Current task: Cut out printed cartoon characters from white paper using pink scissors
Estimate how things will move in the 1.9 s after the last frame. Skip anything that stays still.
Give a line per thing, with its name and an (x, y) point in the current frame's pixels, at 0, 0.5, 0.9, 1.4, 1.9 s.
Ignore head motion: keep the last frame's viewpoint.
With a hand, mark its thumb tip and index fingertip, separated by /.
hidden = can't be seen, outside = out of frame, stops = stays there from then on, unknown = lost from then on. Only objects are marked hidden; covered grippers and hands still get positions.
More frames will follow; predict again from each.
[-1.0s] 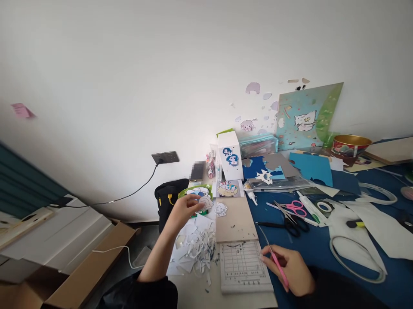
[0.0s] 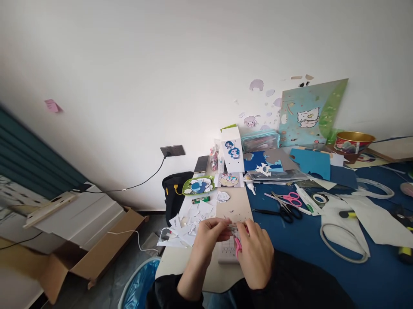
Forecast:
pink-handled scissors: (237, 243) (233, 251) (269, 252) stops
left hand: (229, 218)/(230, 220) (217, 219)/(217, 217) (199, 205)/(197, 200) unknown
right hand: (232, 229)/(236, 226) (230, 233)/(233, 229) (259, 246)/(260, 245) (259, 247)/(259, 248) (259, 247)/(259, 250)

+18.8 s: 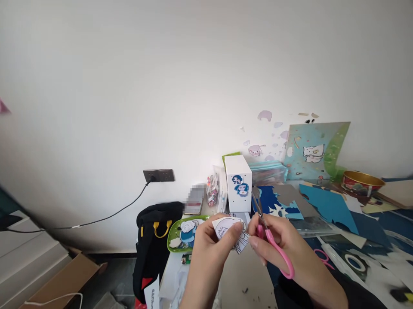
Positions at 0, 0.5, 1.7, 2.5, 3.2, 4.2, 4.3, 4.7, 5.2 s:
pink-handled scissors: (267, 232) (276, 229) (278, 228) (277, 230) (287, 232) (273, 234) (274, 239) (267, 256) (264, 258)
white paper with outlined cartoon character: (231, 232) (238, 237) (247, 217) (239, 216) (237, 215) (230, 216) (230, 217) (225, 217) (223, 218)
left hand: (241, 222)/(238, 238) (247, 227)/(246, 241) (247, 220)/(239, 210) (248, 222)/(247, 212) (246, 221)/(246, 210) (238, 220)/(233, 211) (238, 221)/(232, 212) (237, 221)/(229, 210) (235, 222)/(228, 210)
right hand: (246, 239)/(256, 245) (255, 237)/(262, 242) (257, 231)/(267, 237) (268, 258)/(268, 238) (281, 247)/(263, 226) (267, 253)/(262, 236) (265, 264)/(267, 249) (261, 276)/(256, 265) (256, 274)/(249, 267)

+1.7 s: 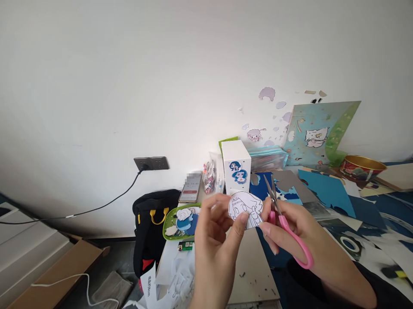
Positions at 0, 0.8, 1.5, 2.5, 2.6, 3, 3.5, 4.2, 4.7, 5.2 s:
pink-handled scissors: (281, 220) (278, 220) (290, 223) (274, 226) (276, 233) (268, 252) (263, 253) (263, 252) stops
white paper with outlined cartoon character: (245, 209) (236, 208) (233, 207) (225, 209) (225, 210) (219, 211) stops
left hand: (246, 212)/(236, 202) (246, 215)/(246, 203) (243, 213)/(244, 200) (235, 214)/(229, 204) (235, 215)/(228, 205) (234, 215)/(224, 202) stops
right hand: (256, 224)/(268, 230) (268, 251)/(267, 229) (283, 240)/(263, 216) (268, 249)/(261, 229) (265, 261)/(267, 243) (260, 273)/(255, 261) (255, 270)/(247, 263) (252, 265)/(248, 269) (257, 263)/(262, 272) (260, 264)/(235, 255)

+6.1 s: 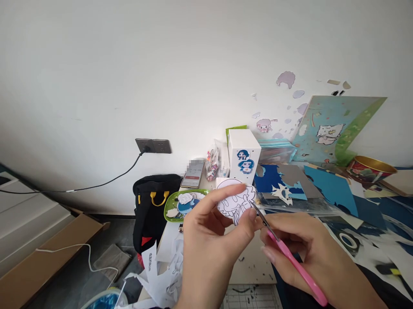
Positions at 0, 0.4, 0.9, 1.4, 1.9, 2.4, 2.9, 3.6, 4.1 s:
right hand: (264, 255)/(255, 251) (269, 254)/(272, 260) (277, 256)/(283, 255) (268, 257)/(250, 245) (268, 257)/(250, 239) (267, 261)/(267, 257) (271, 260)/(251, 254) (271, 252)/(248, 248) (269, 252)/(252, 245)

